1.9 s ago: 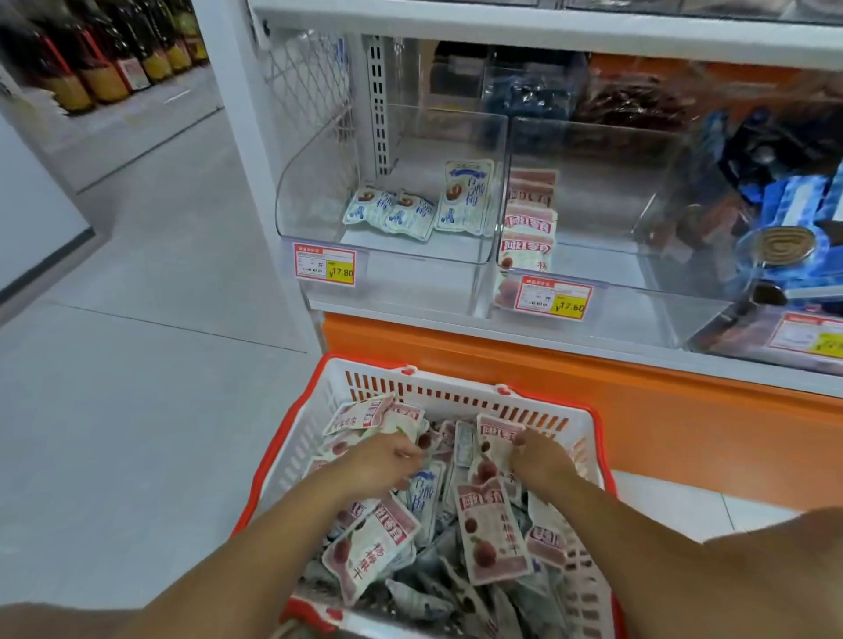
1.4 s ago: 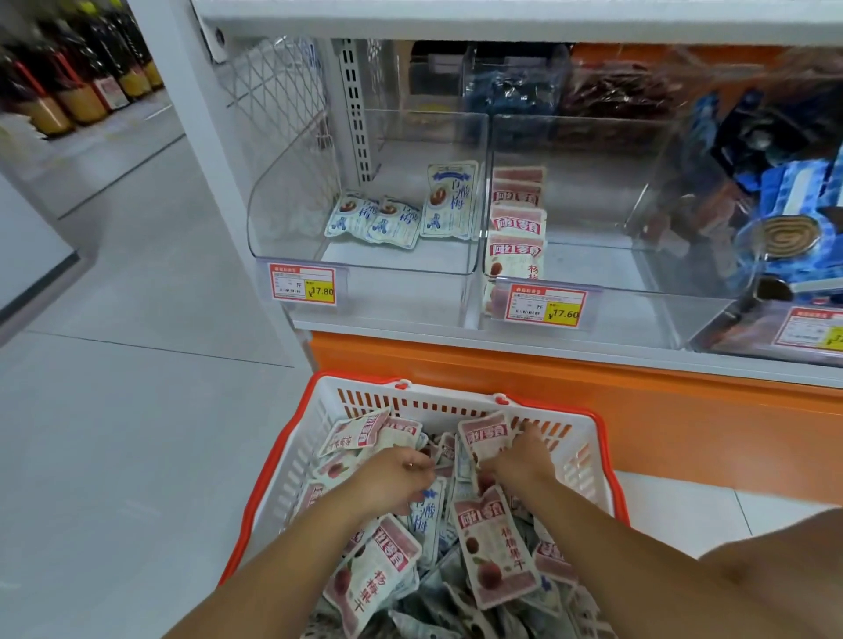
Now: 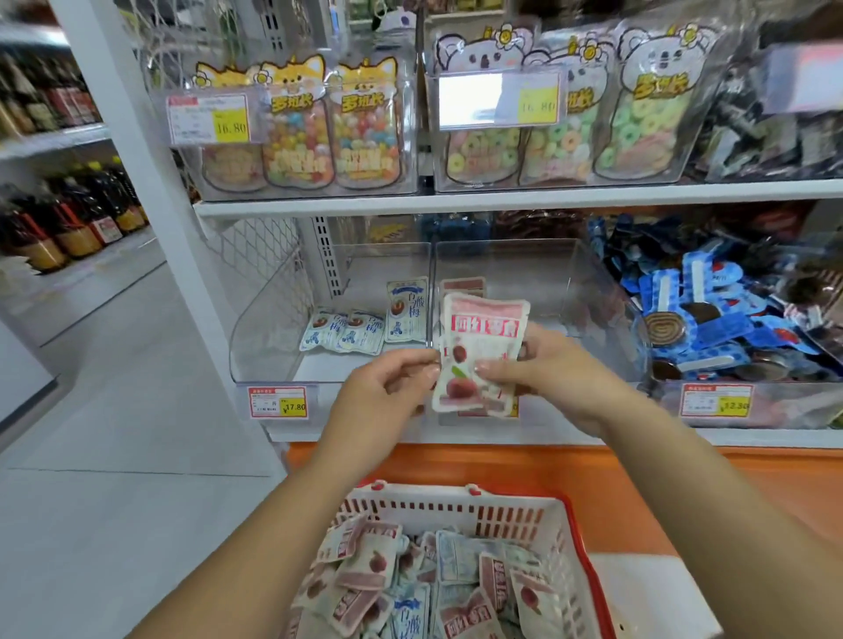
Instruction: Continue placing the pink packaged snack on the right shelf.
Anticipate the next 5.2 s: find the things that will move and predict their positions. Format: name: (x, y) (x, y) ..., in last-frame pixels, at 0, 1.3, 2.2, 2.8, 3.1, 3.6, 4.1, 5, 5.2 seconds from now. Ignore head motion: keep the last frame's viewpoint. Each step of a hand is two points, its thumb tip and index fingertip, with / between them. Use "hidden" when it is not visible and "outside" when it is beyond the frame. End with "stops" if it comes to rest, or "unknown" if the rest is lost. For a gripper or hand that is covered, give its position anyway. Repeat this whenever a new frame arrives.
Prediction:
pink snack packet: (479, 353) (507, 300) (501, 292) stops
pink snack packet: (469, 619) hidden outside (452, 592) (458, 570) (478, 492) (527, 307) (507, 320) (506, 321)
left hand: (430, 364)/(438, 347) (440, 307)/(430, 280) (443, 627)/(434, 595) (438, 541)/(441, 531) (436, 513)/(441, 524) (456, 424)/(461, 425) (446, 334)/(423, 292) (444, 332)/(434, 301) (445, 331)/(434, 298)
right hand: (483, 362)/(478, 339) (502, 306)/(523, 304) outside/(492, 582) (446, 592)/(446, 571) (455, 578)/(448, 551) (476, 479)/(468, 463) (523, 315)/(533, 313) (495, 324)/(504, 314) (497, 324)/(509, 314)

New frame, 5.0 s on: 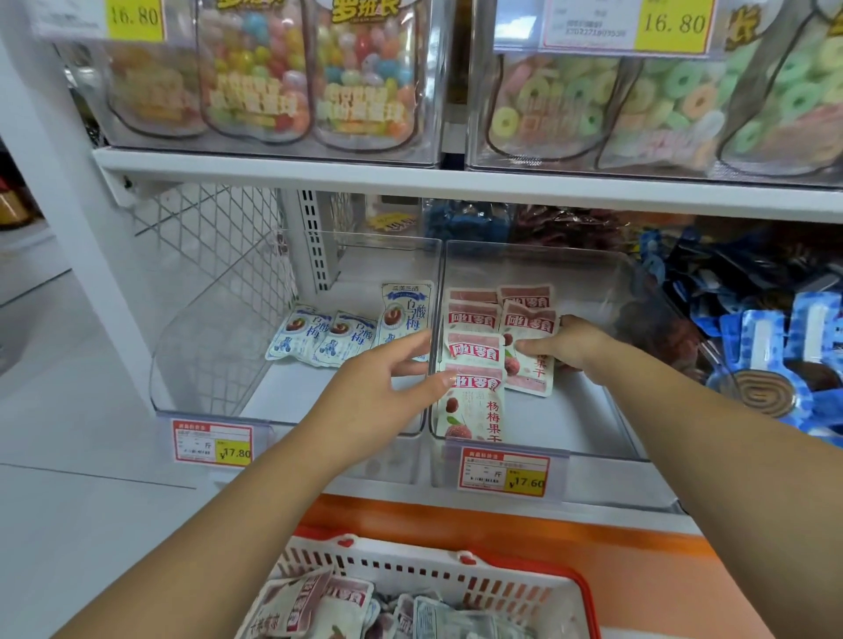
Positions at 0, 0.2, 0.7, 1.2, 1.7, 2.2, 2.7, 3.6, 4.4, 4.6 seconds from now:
pink snack packet: outside outside outside outside outside outside outside (606, 323) (573, 328) (577, 314)
left hand: (452, 370)/(442, 323) (454, 370)/(442, 319) (410, 426)/(416, 386) outside outside outside outside/(432, 632) (463, 373)/(450, 297) (452, 364)/(442, 297) (455, 365)/(436, 299)
right hand: (512, 352)/(524, 340) (515, 352)/(530, 340) (540, 310)/(552, 291) outside outside outside outside/(449, 572) (611, 310)/(614, 294) (609, 282)/(593, 282) (592, 280)/(584, 266)

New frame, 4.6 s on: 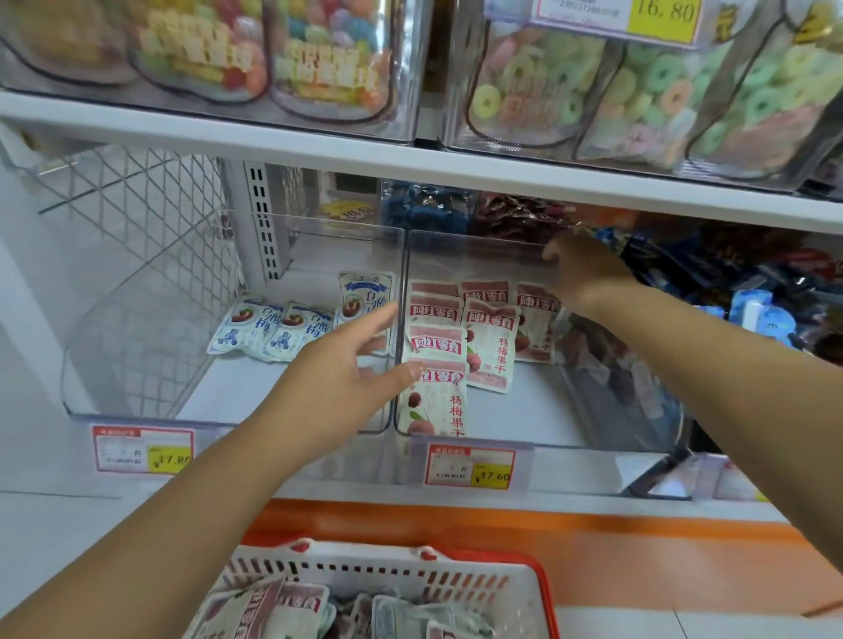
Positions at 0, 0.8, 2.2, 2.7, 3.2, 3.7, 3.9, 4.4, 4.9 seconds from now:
pink snack packet: hidden outside (595, 341) (545, 341) (540, 343) (546, 333) stops
left hand: (424, 361)/(403, 290) outside (470, 413)/(445, 323) (423, 386)/(408, 297) (422, 383)/(414, 301) (347, 581)/(356, 536) outside outside outside
right hand: (553, 276)/(545, 262) outside/(456, 605) (603, 349)/(637, 335) (542, 344)/(543, 308) (551, 328)/(550, 309) (473, 533)/(463, 503) outside outside outside

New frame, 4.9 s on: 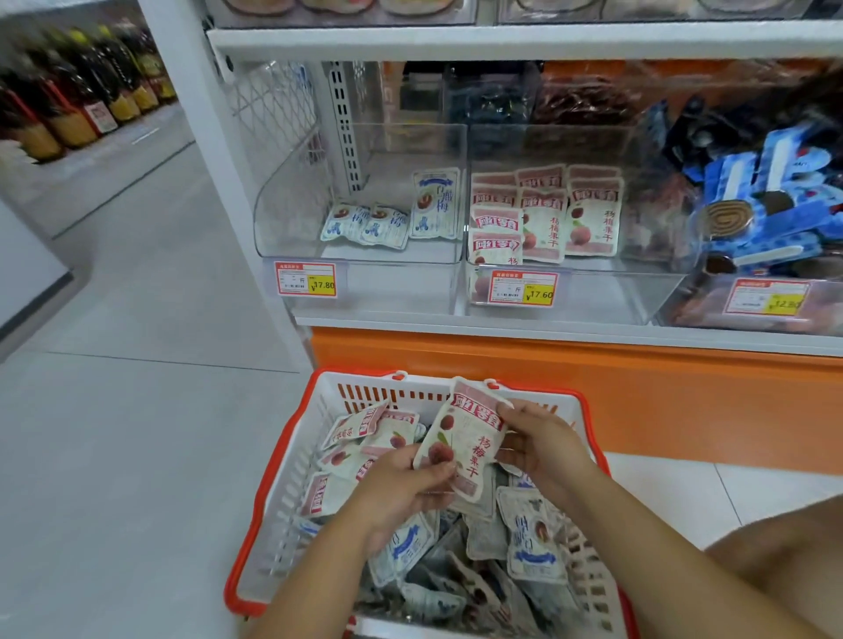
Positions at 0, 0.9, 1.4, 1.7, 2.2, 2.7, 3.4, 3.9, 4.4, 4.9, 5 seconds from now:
pink snack packet: (462, 437) (580, 213) (549, 244) (548, 230) stops
pink snack packet: (394, 432) (394, 432) (394, 432) (394, 432) (394, 432) (395, 436) (448, 411) (452, 396) (565, 259) (608, 227) (608, 229)
left hand: (453, 471)/(454, 459) (481, 226)/(460, 172) (478, 235)/(484, 201) (453, 228)/(457, 195) (355, 473)/(369, 432) (340, 472)/(355, 443) (412, 409)/(423, 408) (449, 400)/(447, 388) (509, 267)/(507, 235) (478, 251)/(469, 194) (478, 249)/(471, 192)
right hand: (496, 408)/(489, 416) (577, 217)/(586, 194) (542, 233)/(561, 208) (575, 175)/(585, 166) (425, 417)/(408, 397) (411, 449)/(388, 428) (469, 412)/(459, 402) (473, 407)/(471, 399) (570, 235)/(579, 221) (617, 204)/(621, 196) (616, 201)/(618, 195)

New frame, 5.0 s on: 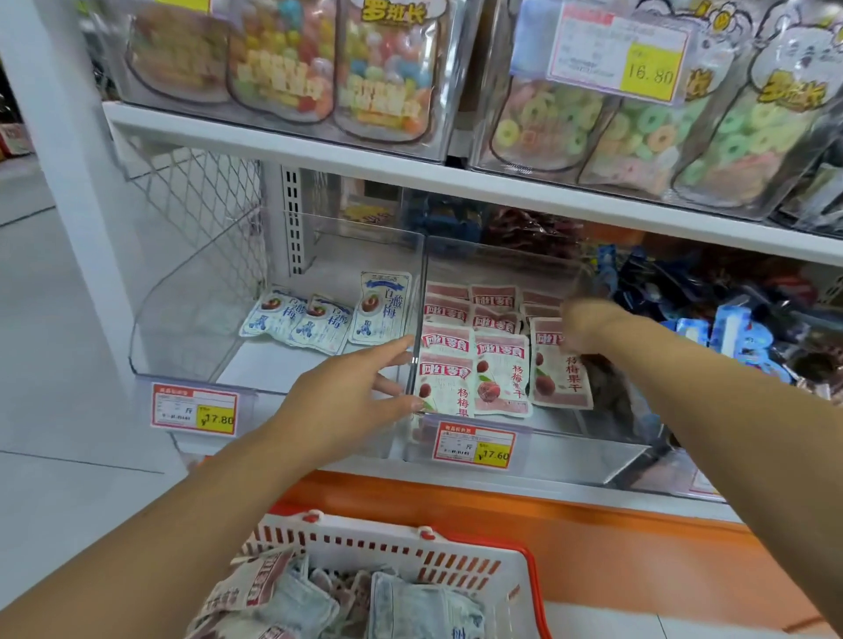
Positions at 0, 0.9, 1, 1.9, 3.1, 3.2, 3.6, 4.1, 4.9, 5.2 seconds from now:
pink snack packet: outside outside outside (310, 602) (518, 386) (503, 388) stops
pink snack packet: (248, 582) (248, 582) (248, 582) (248, 582) (248, 582) (248, 582) (248, 582) (248, 582) (276, 557) (335, 549)
left hand: (424, 395)/(421, 323) (351, 466)/(368, 432) (306, 559)/(326, 515) outside/(284, 632) (418, 409)/(411, 348) (426, 410)/(423, 351) (421, 407)/(419, 348) (337, 455)/(343, 417) (266, 587)/(292, 556) (315, 559)/(280, 560)
right hand: (569, 339)/(570, 331) (468, 451)/(449, 421) (401, 549)/(381, 525) (323, 569)/(325, 588) (515, 400)/(534, 397) (502, 398)/(525, 395) (506, 395)/(524, 394) (524, 318)/(538, 317) (379, 627)/(370, 567) (328, 578)/(330, 543)

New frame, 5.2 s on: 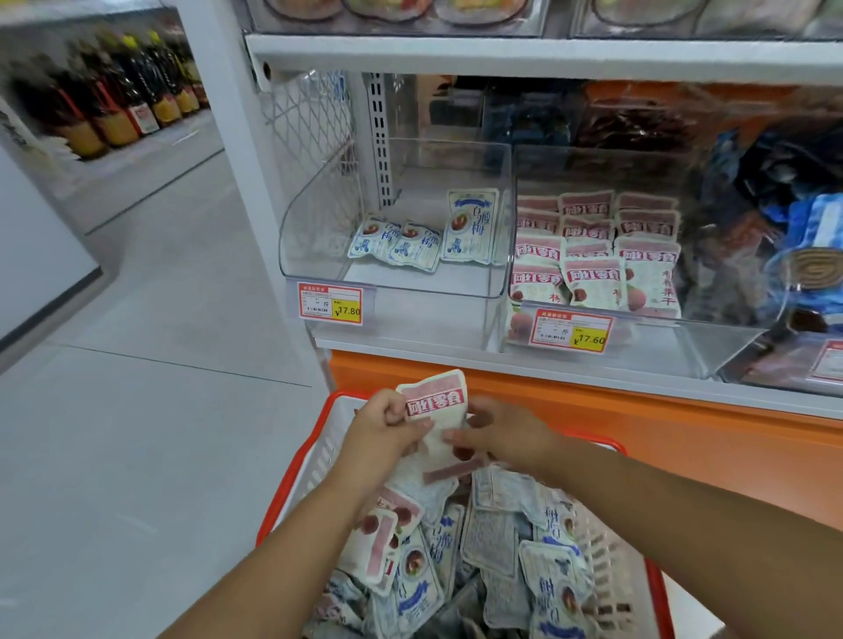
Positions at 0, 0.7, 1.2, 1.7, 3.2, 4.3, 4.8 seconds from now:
pink snack packet: (441, 424) (469, 348) (509, 320) (670, 283) (660, 302) stops
pink snack packet: (365, 544) (365, 544) (365, 544) hidden (375, 541) (468, 452) (658, 165)
left hand: (427, 427)/(400, 423) (483, 354)/(491, 343) (483, 318)/(497, 304) (518, 283)/(511, 207) (373, 568)/(380, 505) (436, 454)/(442, 444) (491, 296)/(493, 262)
right hand: (440, 437)/(439, 415) (455, 397)/(459, 344) (533, 287)/(531, 290) (685, 257)/(689, 259) (406, 517)/(389, 504) (504, 433)/(472, 441) (648, 191)/(678, 166)

